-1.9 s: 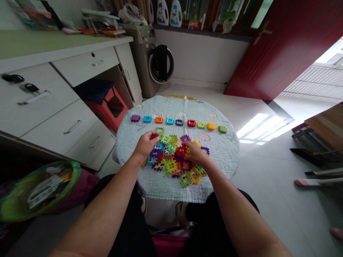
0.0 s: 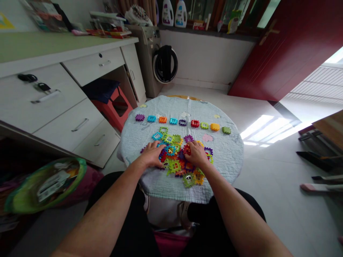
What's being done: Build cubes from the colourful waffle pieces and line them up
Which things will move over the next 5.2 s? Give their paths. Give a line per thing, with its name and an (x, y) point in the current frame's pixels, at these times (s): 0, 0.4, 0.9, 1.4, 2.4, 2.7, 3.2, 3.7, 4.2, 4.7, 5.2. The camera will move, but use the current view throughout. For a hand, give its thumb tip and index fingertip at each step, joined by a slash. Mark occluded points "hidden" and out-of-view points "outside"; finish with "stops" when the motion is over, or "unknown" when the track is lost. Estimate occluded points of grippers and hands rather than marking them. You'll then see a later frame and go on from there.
red waffle piece: (187, 150) (190, 149) (190, 149) (190, 148) (190, 149) (190, 149) (189, 150) (184, 149) (172, 148) stops
red waffle piece: (162, 155) (162, 155) (162, 155) (160, 150) (162, 148) (162, 143) (172, 148) stops
left hand: (161, 166)/(165, 147) (158, 154)/(166, 146) (158, 148)/(160, 142) (158, 153)/(160, 148) (161, 153)/(161, 146) (160, 143)/(161, 143) (171, 146)/(175, 144) (164, 146)/(170, 142) (157, 137)/(161, 134) (169, 141)/(171, 141) (175, 147)/(177, 140)
right hand: (186, 153)/(186, 145) (188, 152)/(187, 143) (189, 153)/(188, 143) (189, 153)/(188, 144) (188, 153)/(188, 144) (189, 154)/(188, 144) (188, 154)/(187, 146) (183, 154)/(181, 144) (172, 154)/(172, 145) (172, 151)/(172, 139) (171, 152)/(171, 143)

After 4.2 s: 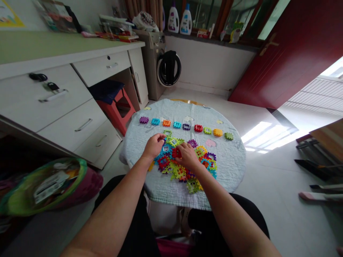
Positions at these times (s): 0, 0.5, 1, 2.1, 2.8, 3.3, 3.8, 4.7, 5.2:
red waffle piece: (177, 153) (178, 150) (178, 152) (197, 127) stops
red waffle piece: (178, 154) (178, 154) (178, 154) (197, 128) hidden hidden hidden hidden hidden
light blue waffle piece stack: (155, 121) (155, 121) (155, 121) (155, 121) (155, 121) (155, 121) (164, 122) (179, 124) (179, 123)
left hand: (163, 141)/(166, 138) (174, 146)/(177, 145) (180, 152)/(182, 145) (173, 139)/(172, 137) (155, 136)/(155, 132) (154, 136)/(156, 133) unknown
right hand: (176, 158)/(176, 149) (177, 155)/(177, 144) (176, 156)/(176, 147) (198, 131)/(197, 125) (205, 150)/(204, 141) (206, 155)/(205, 149) (205, 152)/(203, 148) stops

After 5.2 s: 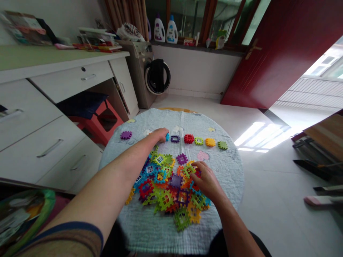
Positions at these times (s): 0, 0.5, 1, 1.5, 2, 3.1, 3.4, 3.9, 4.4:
purple waffle piece stack: (126, 135) (126, 135) (126, 135) (134, 136) (142, 136) stops
left hand: (163, 142)/(167, 137) (152, 141)/(157, 131) (151, 142)/(156, 132) unknown
right hand: (192, 173)/(190, 167) (191, 174)/(189, 167) (192, 173)/(190, 167) (190, 175)/(188, 168) (191, 175)/(189, 168) (191, 177)/(190, 171) (191, 178)/(190, 173) (194, 179)/(192, 172) (206, 169)/(202, 162)

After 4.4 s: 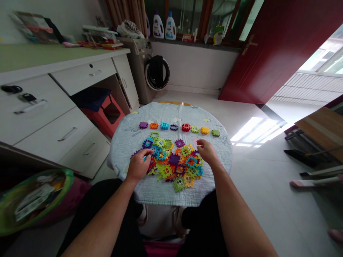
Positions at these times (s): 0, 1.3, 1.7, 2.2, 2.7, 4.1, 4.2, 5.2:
light blue waffle frame: (192, 162) (192, 162) (190, 159) (191, 152) (185, 151) (153, 142) (153, 143) (163, 124)
light blue waffle frame: (154, 151) (151, 155) (151, 155) (150, 154) (150, 154) (151, 143) (151, 143) (163, 125)
left hand: (150, 155)/(154, 152) (151, 158)/(153, 152) (151, 157)/(153, 152) (151, 157)/(153, 151) (150, 156)/(152, 150) (156, 140)/(157, 138) (155, 140)/(155, 137) (138, 135)/(137, 131)
right hand: (199, 147)/(196, 143) (196, 156)/(195, 155) (189, 165)/(189, 156) (191, 156)/(190, 147) (184, 156)/(183, 146) (153, 150)/(150, 140) (153, 148)/(149, 140) (163, 127)/(163, 116)

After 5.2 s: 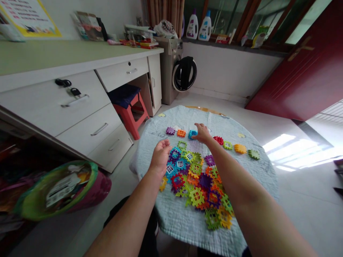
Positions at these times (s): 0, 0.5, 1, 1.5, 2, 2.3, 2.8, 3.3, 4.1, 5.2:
dark purple solid waffle piece: hidden hidden (204, 181) (210, 173) (209, 177) (209, 177) (209, 177) (209, 177) (208, 175) (200, 173)
dark purple waffle frame: hidden hidden hidden hidden (236, 181) (236, 181) (235, 176) (239, 179) (209, 173) (201, 171)
left hand: (171, 147)/(170, 142) (181, 155)/(180, 148) (186, 164)/(186, 157) (195, 174)/(197, 168) (190, 168)/(192, 163) (188, 166)/(188, 159) (190, 167)/(191, 162) (192, 171)/(194, 165) (195, 170)/(198, 169) (204, 172)/(203, 166)
right hand: (193, 137)/(194, 125) (226, 179)/(222, 170) (208, 187)/(208, 178) (214, 179)/(214, 178) (249, 175)/(246, 173) (246, 180)/(243, 177) (240, 177)/(238, 173) (238, 179)/(242, 174) (206, 180)/(210, 172) (200, 179)/(199, 167)

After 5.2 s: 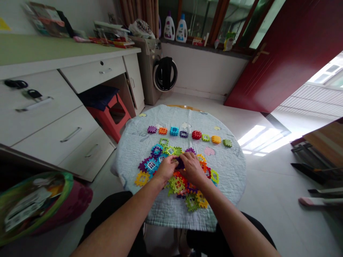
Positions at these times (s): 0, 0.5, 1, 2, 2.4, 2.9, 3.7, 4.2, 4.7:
dark purple solid waffle piece: (179, 163) (183, 134) (182, 133) hidden hidden hidden hidden hidden hidden
dark purple waffle frame: (179, 162) (183, 132) stops
dark purple waffle piece: hidden hidden hidden hidden (156, 152) (156, 152) (157, 151) (144, 149) (143, 151)
left hand: (181, 162)/(181, 157) (162, 147)/(161, 143) (163, 147)/(162, 143) (159, 145)/(157, 141) (149, 144)/(147, 138) (147, 164)/(149, 160) (159, 155)/(155, 148) (146, 149)/(138, 143) (154, 168)/(153, 163)
right hand: (179, 169)/(178, 159) (186, 137)/(185, 132) (184, 137)/(184, 131) (185, 138)/(186, 128) (197, 175)/(196, 163) (197, 170)/(196, 164) stops

